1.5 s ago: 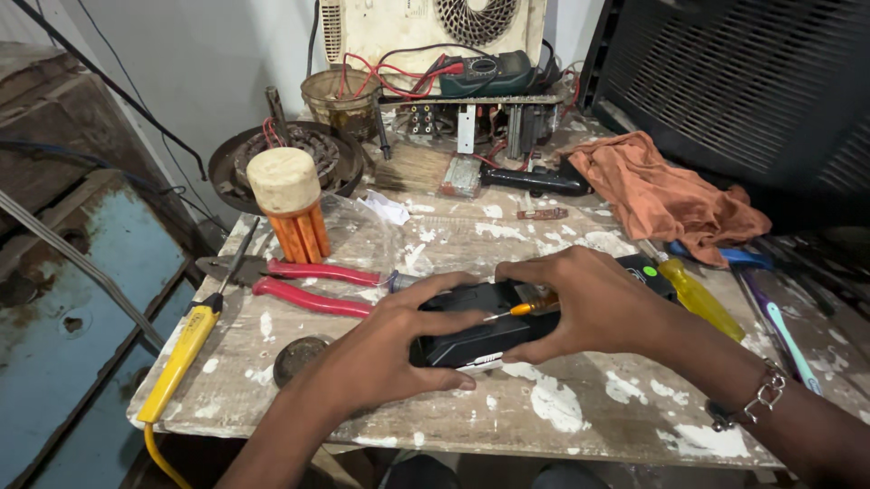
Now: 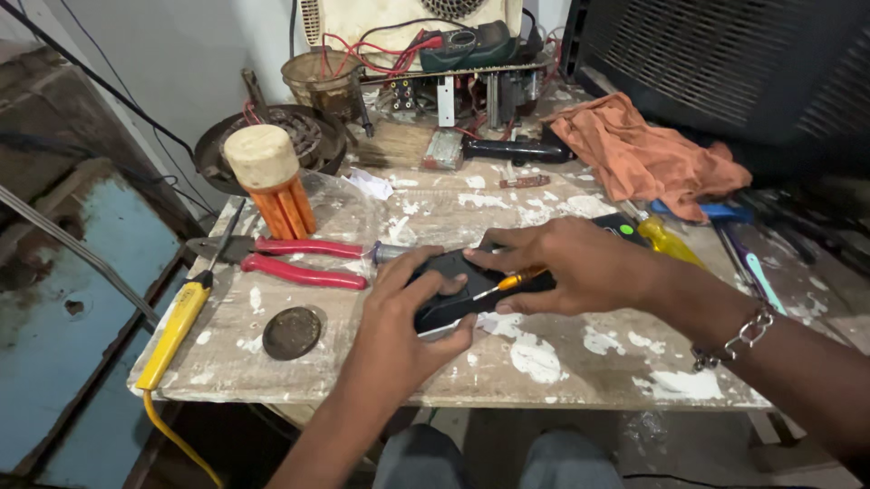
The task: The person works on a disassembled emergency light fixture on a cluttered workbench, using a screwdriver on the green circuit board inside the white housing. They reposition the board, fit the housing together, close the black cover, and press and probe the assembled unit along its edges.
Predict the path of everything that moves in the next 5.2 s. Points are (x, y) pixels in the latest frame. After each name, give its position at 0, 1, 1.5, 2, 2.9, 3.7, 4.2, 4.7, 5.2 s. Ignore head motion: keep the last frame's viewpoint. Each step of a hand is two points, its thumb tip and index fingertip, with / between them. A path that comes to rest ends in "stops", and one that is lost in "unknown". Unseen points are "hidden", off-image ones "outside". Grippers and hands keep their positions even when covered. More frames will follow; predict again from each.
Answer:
black and white emergency light: (523, 272) (509, 268) (516, 272) (512, 273) (511, 269) (509, 265) (507, 258) (522, 254) (511, 260)
small orange screwdriver: (514, 281) (509, 265) (503, 254) (500, 251) (529, 253) (531, 257) (512, 266) (506, 279) (607, 189)
left hand: (467, 323)/(451, 286) (450, 339)/(454, 279) (432, 344)/(449, 266) (426, 349)/(450, 271) (438, 337)/(459, 273) (442, 331)/(454, 264) (434, 332)/(442, 262) (451, 323)/(432, 253) (455, 313)/(450, 246)
right hand: (508, 316)/(468, 256) (513, 314)/(477, 244) (512, 313)/(478, 242) (516, 313)/(459, 232) (525, 310)/(463, 254) (523, 305)/(465, 249) (510, 298)/(453, 246) (519, 295)/(457, 249) (596, 217)/(579, 184)

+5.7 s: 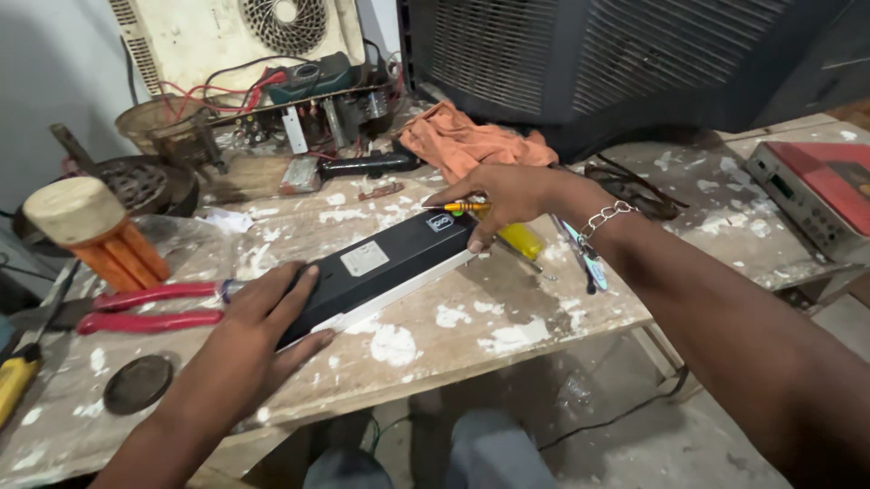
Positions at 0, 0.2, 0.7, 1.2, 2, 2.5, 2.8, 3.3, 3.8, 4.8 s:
black and white emergency light: (377, 272) (374, 273) (366, 283) (366, 274) (350, 284) (349, 285) (348, 284) (357, 291) (369, 272) (391, 269)
small orange screwdriver: (462, 206) (471, 216) (467, 218) (465, 221) (460, 209) (463, 212) (451, 220) (458, 227) (472, 226) (485, 227)
left hand: (328, 339)/(312, 270) (325, 344)/(311, 272) (306, 359)/(293, 285) (342, 340)/(293, 263) (439, 268)/(400, 220) (451, 276)/(416, 210) (450, 277)/(412, 224) (453, 286)/(420, 225) (440, 296)/(417, 215) (357, 340)/(344, 256)
right hand: (479, 256)/(426, 202) (489, 259)/(433, 203) (478, 253)/(436, 207) (469, 251)/(431, 205) (461, 243)/(433, 215) (464, 246)/(432, 222) (456, 259)/(431, 214) (470, 267)/(437, 220) (477, 262)/(442, 219) (478, 271)/(456, 204)

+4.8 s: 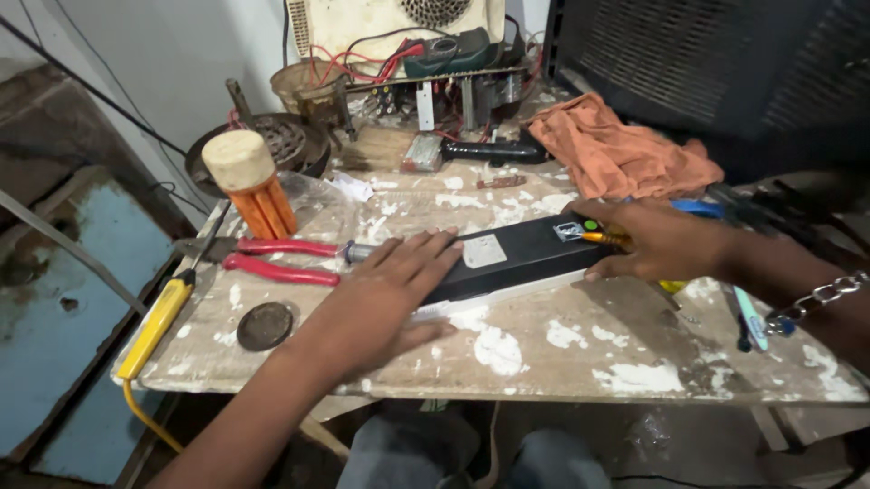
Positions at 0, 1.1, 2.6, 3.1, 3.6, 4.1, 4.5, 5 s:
small orange screwdriver: (602, 238) (508, 252) (496, 280) (478, 290) (472, 309) (543, 269) (530, 279) (501, 292)
left hand: (451, 330)/(454, 243) (449, 283)/(450, 247) (466, 310)/(461, 244) (463, 319)/(457, 243) (464, 325)/(463, 241) (471, 310)/(466, 242) (469, 306)/(468, 238) (464, 313)/(463, 239)
right hand: (585, 284)/(572, 206) (508, 296)/(487, 228) (495, 298)/(465, 239) (482, 315)/(478, 235) (521, 288)/(484, 242) (533, 293)/(503, 238) (544, 287)/(479, 232) (503, 313)/(489, 233)

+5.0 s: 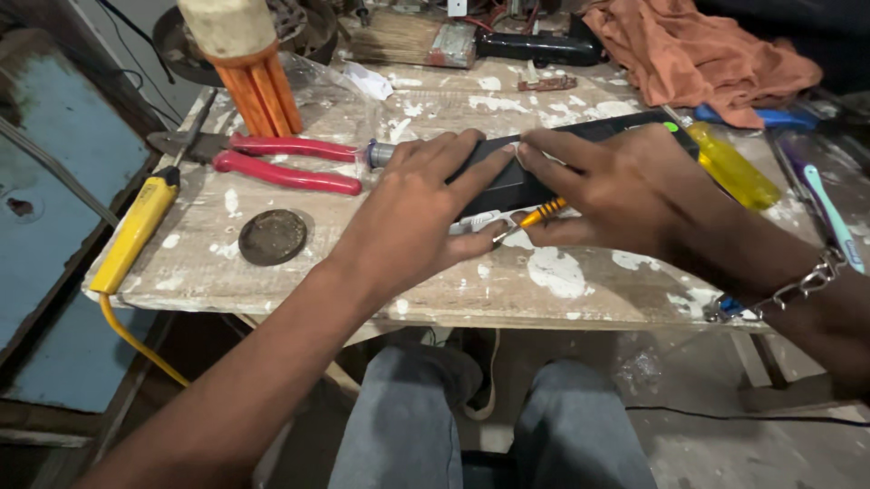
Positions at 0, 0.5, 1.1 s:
right hand: (538, 239)/(530, 146) (603, 288)/(558, 224) (578, 292)/(548, 224)

